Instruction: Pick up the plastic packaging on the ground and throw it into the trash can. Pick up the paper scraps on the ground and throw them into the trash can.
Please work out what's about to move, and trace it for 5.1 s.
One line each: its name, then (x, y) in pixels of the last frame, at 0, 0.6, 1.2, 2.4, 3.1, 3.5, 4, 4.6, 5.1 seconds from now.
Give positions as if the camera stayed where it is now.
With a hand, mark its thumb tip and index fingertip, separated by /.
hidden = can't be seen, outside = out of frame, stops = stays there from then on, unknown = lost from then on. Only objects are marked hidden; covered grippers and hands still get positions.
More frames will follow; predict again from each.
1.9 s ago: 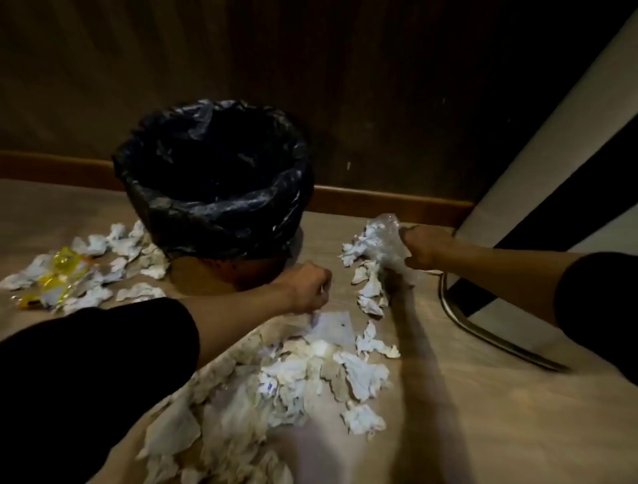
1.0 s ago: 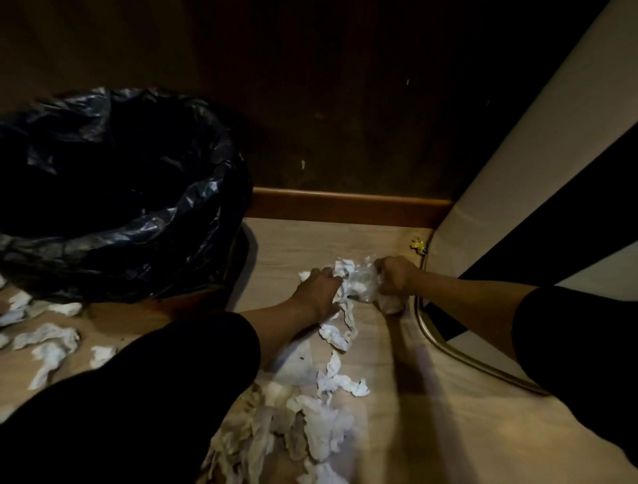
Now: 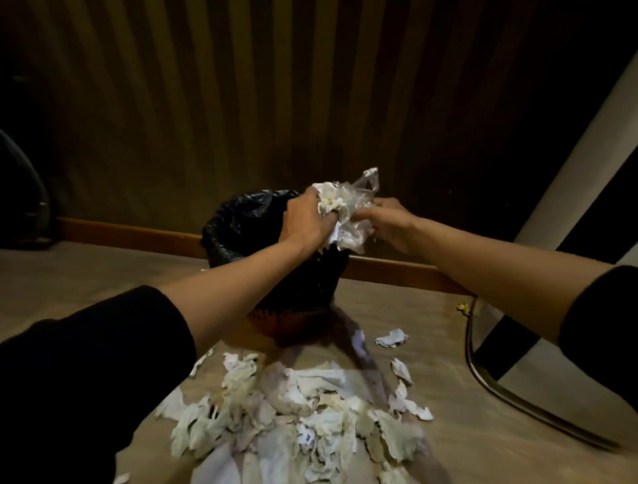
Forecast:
clear plastic packaging with tissues: (347, 210) (287, 253) stops
bunch of white and beige tissues: (397, 432) (397, 432) (397, 432) (397, 432) (388, 433) (385, 394) (361, 435) (363, 422) (345, 317)
large wad of crumpled tissues: (327, 434) (327, 434) (327, 434) (317, 429) (332, 439) (317, 416) (305, 450) (305, 469) (293, 379)
left hand: (337, 211)/(321, 201) (288, 245)/(289, 238) (339, 365)/(341, 343) (306, 399)/(296, 382) (309, 447)/(340, 423) (306, 412)/(311, 395) outside/(296, 424) (307, 452)/(310, 433) (313, 341)/(306, 333)
right hand: (351, 221)/(350, 211) (358, 226)/(353, 224) (396, 351)/(388, 330) (370, 363)/(357, 359) (403, 438)/(381, 426) (385, 418)/(390, 385) (374, 448)/(351, 406) (368, 414)/(356, 400) (345, 310)/(333, 302)

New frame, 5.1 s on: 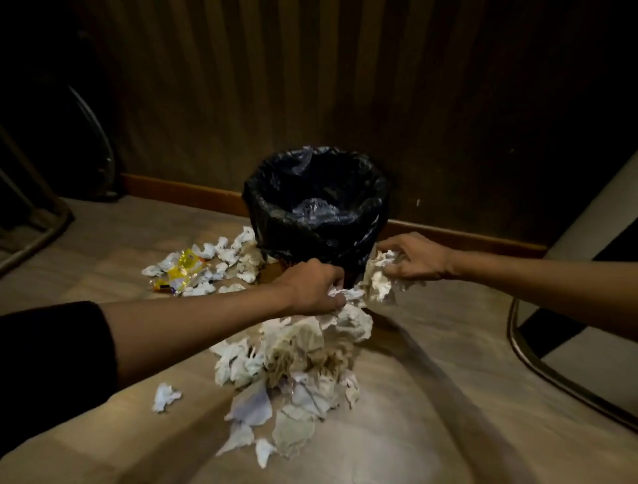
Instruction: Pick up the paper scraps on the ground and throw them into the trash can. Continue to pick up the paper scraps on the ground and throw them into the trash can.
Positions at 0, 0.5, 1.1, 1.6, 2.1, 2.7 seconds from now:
bunch of white and beige tissues: (380, 276) (362, 179) (334, 205) stops
large wad of crumpled tissues: (324, 329) (297, 169) (286, 174) (293, 174) (309, 207) (309, 207)
bunch of stained paper scraps: (289, 384) (289, 384) (289, 384) (289, 384) (289, 384) (291, 359)
left hand: (346, 295)/(339, 287) (288, 135)/(286, 156) (293, 150)/(285, 137) (296, 160)/(295, 149) (278, 231)/(283, 228) (255, 406)/(246, 369)
right hand: (380, 268)/(368, 260) (354, 163)/(357, 163) (341, 148)/(353, 129) (352, 178)/(346, 174) (328, 236)/(323, 232) (315, 390)/(283, 355)

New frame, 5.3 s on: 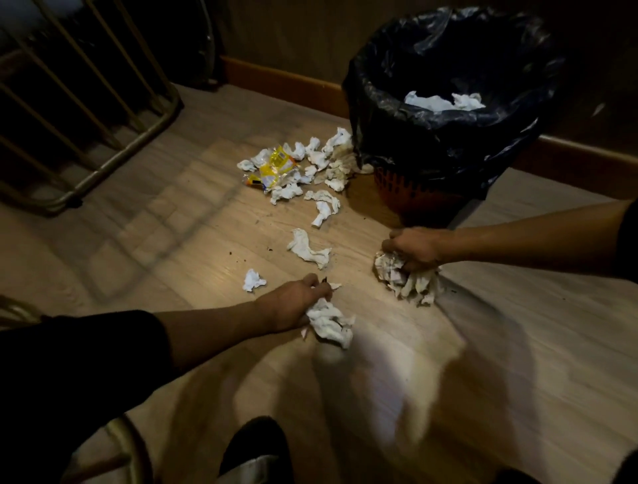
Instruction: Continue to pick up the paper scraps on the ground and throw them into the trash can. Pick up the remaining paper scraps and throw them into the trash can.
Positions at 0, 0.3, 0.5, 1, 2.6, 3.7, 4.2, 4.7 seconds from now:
bunch of stained paper scraps: hidden (369, 274) (352, 274) (343, 273) (462, 100) stops
bunch of white tissue sheets: (329, 321) (279, 287) (272, 295) (277, 297) (422, 100) (422, 100) (422, 100) hidden
small pointed tissue scrap: (334, 340) (334, 340) (334, 340) (334, 340) (334, 340) (334, 325) (287, 272) hidden
left hand: (317, 319)/(330, 296) (267, 294)/(270, 271) (258, 303)/(263, 277) (256, 294)/(267, 273) (419, 58)/(433, 25) (336, 329)/(335, 323) (294, 278)/(294, 270) (249, 269)/(252, 266)

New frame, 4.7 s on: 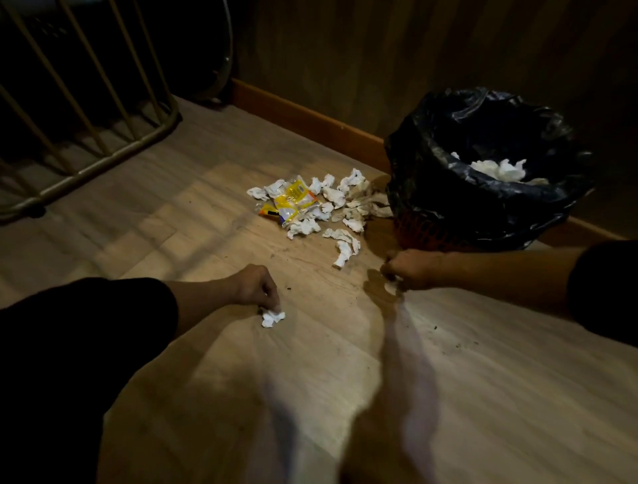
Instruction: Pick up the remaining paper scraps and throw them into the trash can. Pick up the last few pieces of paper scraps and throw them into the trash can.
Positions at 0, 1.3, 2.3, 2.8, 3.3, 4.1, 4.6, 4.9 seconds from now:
small crumpled white tissue: (271, 317) (288, 240) hidden hidden hidden hidden hidden hidden
yellow wrapper with tissues: (292, 200) (292, 200) (302, 230) (335, 161) (483, 73) (477, 162) stops
twisted white tissue scraps: (343, 245) (349, 267) (367, 278) (382, 194) (546, 131) (512, 173) stops
left hand: (273, 311)/(276, 308) (295, 249)/(290, 230) (295, 243)/(303, 233) (337, 178)/(343, 161) (497, 86)/(497, 70) (386, 145)/(385, 138) (275, 241)/(273, 221) (297, 245)/(295, 213)
right hand: (401, 284)/(393, 279) (356, 268)/(353, 259) (375, 275)/(371, 269) (391, 196)/(400, 186) (564, 134)/(575, 128) (469, 113)/(463, 113) (367, 221)/(365, 201) (356, 224)/(360, 197)

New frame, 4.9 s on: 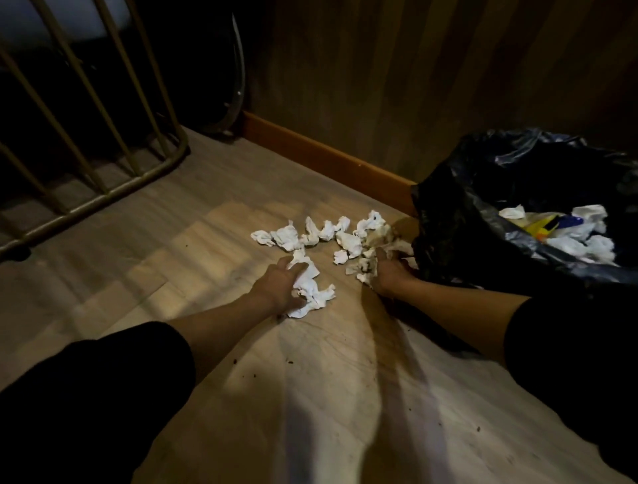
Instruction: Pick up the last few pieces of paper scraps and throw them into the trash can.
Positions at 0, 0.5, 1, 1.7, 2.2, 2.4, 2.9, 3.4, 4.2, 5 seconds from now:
bunch of brownish tissues: (374, 254) (342, 256) (349, 244) (335, 261) (344, 207) (374, 172) (582, 149) (570, 227) stops
bunch of white tissues: (304, 274) (307, 278) (299, 239) (305, 278) (296, 248) (317, 204) (619, 85) (551, 207) (551, 207) hidden
white and beige paper scraps: hidden hidden hidden hidden (333, 274) (333, 274) (333, 274) (333, 274) (338, 275) (346, 275)
left hand: (304, 305)/(303, 265) (309, 278)/(301, 265) (303, 246)/(288, 253) (306, 303)/(310, 283) (294, 239)/(289, 236) (316, 188)/(305, 193) (591, 76)/(579, 74) (562, 150)/(560, 126) (271, 284)/(276, 266) (269, 244)/(266, 246)
right hand: (375, 279)/(380, 247) (344, 264)/(348, 245) (358, 248)/(359, 242) (339, 260)/(331, 245) (344, 210)/(346, 207) (382, 178)/(376, 171) outside outside (360, 290)/(341, 253) (350, 272)/(340, 268)

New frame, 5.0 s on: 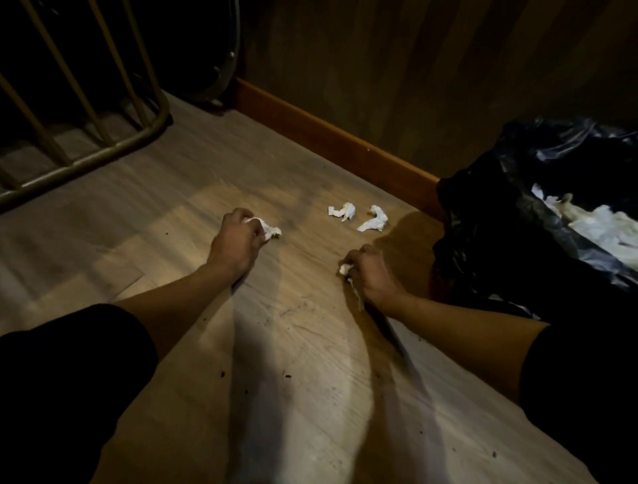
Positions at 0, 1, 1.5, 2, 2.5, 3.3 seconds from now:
small white paper scraps: (266, 231) (342, 209) (312, 277) (306, 268) (600, 139) (630, 233)
white and beige paper scraps: (348, 272) (356, 257) (356, 267) (368, 254) (612, 187) outside
left hand: (265, 237)/(262, 238) (346, 234)/(353, 216) (296, 279)/(299, 272) (304, 276)/(300, 262) (617, 157)/(601, 127) (507, 163)/(510, 153)
right hand: (355, 272)/(345, 267) (370, 256)/(362, 257) (365, 272)/(354, 273) (390, 266)/(386, 258) outside outside

